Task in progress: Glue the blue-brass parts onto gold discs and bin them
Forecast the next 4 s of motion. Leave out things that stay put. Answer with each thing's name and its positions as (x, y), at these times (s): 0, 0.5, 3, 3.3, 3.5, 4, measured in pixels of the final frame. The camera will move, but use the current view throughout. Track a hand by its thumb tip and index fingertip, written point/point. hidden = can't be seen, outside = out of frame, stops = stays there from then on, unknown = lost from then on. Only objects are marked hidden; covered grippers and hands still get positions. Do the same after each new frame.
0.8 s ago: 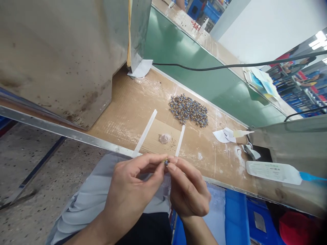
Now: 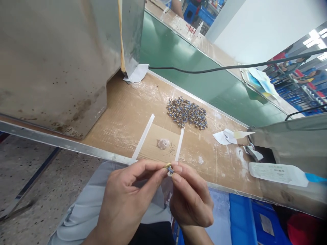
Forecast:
gold disc: (168, 165) (168, 168) (156, 182) (157, 188) (154, 184) (177, 180)
small blue-brass part: (170, 171) (170, 174) (159, 189) (162, 198) (157, 193) (179, 188)
left hand: (166, 169)/(171, 167) (165, 173)/(171, 171) (157, 203)/(151, 191) (157, 200)/(152, 202) (155, 188)/(153, 194) (176, 182)/(173, 185)

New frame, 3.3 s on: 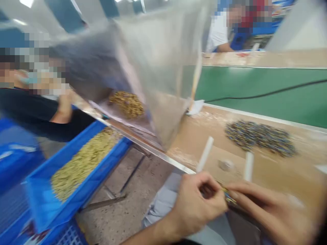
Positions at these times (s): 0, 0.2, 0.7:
gold disc: (224, 189) (220, 184) (244, 190)
small blue-brass part: (230, 199) (225, 193) (248, 198)
left hand: (225, 199)/(220, 199) (221, 190)/(221, 194) (244, 194)/(240, 195)

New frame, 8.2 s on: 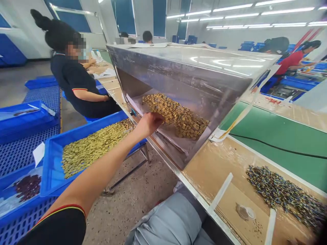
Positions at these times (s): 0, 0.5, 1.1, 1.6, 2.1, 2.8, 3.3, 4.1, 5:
gold disc: hidden hidden (207, 197) (239, 222) (236, 210) (235, 212) (235, 211) (234, 212) (245, 219)
small blue-brass part: hidden hidden (298, 233) (273, 239) (269, 223) (258, 211) (256, 210) (260, 210) (273, 232)
left hand: (167, 122)/(165, 121) (179, 129)/(177, 124) (211, 201)/(206, 197) (243, 227)/(238, 218) (239, 213)/(236, 206) (238, 214)/(238, 208) (238, 214)/(239, 209) (238, 214)/(239, 209) (247, 220)/(245, 215)

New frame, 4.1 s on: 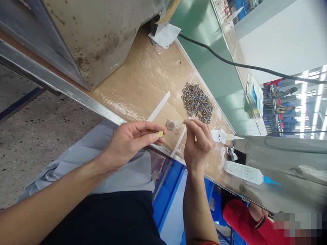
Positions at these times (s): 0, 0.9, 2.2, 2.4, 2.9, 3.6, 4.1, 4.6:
gold disc: (160, 134) (169, 139) (178, 146) (178, 147) (178, 147) (183, 146) (184, 148) (182, 149)
small blue-brass part: (183, 123) (191, 141) (184, 147) (183, 147) (183, 149) (185, 149) (185, 153) (181, 155)
left hand: (163, 135)/(165, 130) (171, 140)/(170, 134) (183, 147)/(180, 141) (183, 147)/(180, 142) (182, 146)/(178, 142) (185, 150)/(182, 143) (181, 151)/(188, 146) (181, 152)/(180, 136)
right hand: (191, 125)/(183, 123) (195, 142)/(195, 138) (188, 148)/(190, 147) (188, 148)/(190, 147) (189, 151)/(190, 149) (192, 156)/(195, 150) (184, 166)/(190, 161) unknown

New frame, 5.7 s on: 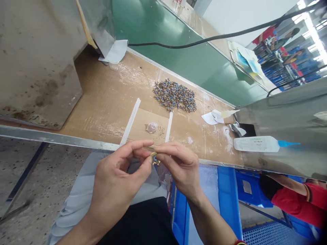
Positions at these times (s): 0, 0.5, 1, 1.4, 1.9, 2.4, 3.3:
gold disc: (153, 154) (172, 164) (194, 172) (207, 176) (208, 180) hidden hidden
small blue-brass part: (156, 161) (168, 160) (192, 166) (204, 171) hidden hidden hidden
left hand: (154, 157)/(151, 142) (173, 163)/(170, 153) (193, 170)/(190, 162) (210, 176)/(202, 167) (201, 189)/(187, 175) (191, 190)/(177, 180) (191, 186)/(182, 184)
right hand: (157, 155)/(153, 153) (173, 167)/(172, 160) (199, 177)/(197, 169) (210, 179)/(208, 173) (208, 179)/(206, 177) (187, 160)/(186, 162) (189, 159)/(188, 161)

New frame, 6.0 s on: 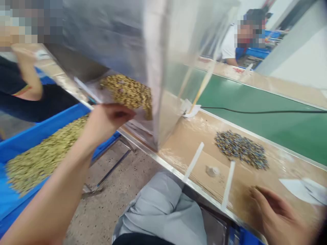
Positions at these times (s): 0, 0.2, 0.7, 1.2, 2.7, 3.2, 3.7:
gold disc: hidden (182, 174) (206, 189) (208, 197) (199, 175) stops
small blue-brass part: (252, 189) (236, 192) (211, 192) (231, 181) (218, 166) stops
left hand: (134, 119)/(135, 122) (179, 173)/(176, 169) (211, 191)/(205, 191) (210, 197)/(211, 194) (203, 174)/(202, 172) stops
right hand: (251, 189)/(257, 188) (240, 194)/(243, 192) (212, 192)/(215, 188) (231, 183)/(234, 180) (225, 168)/(219, 166) stops

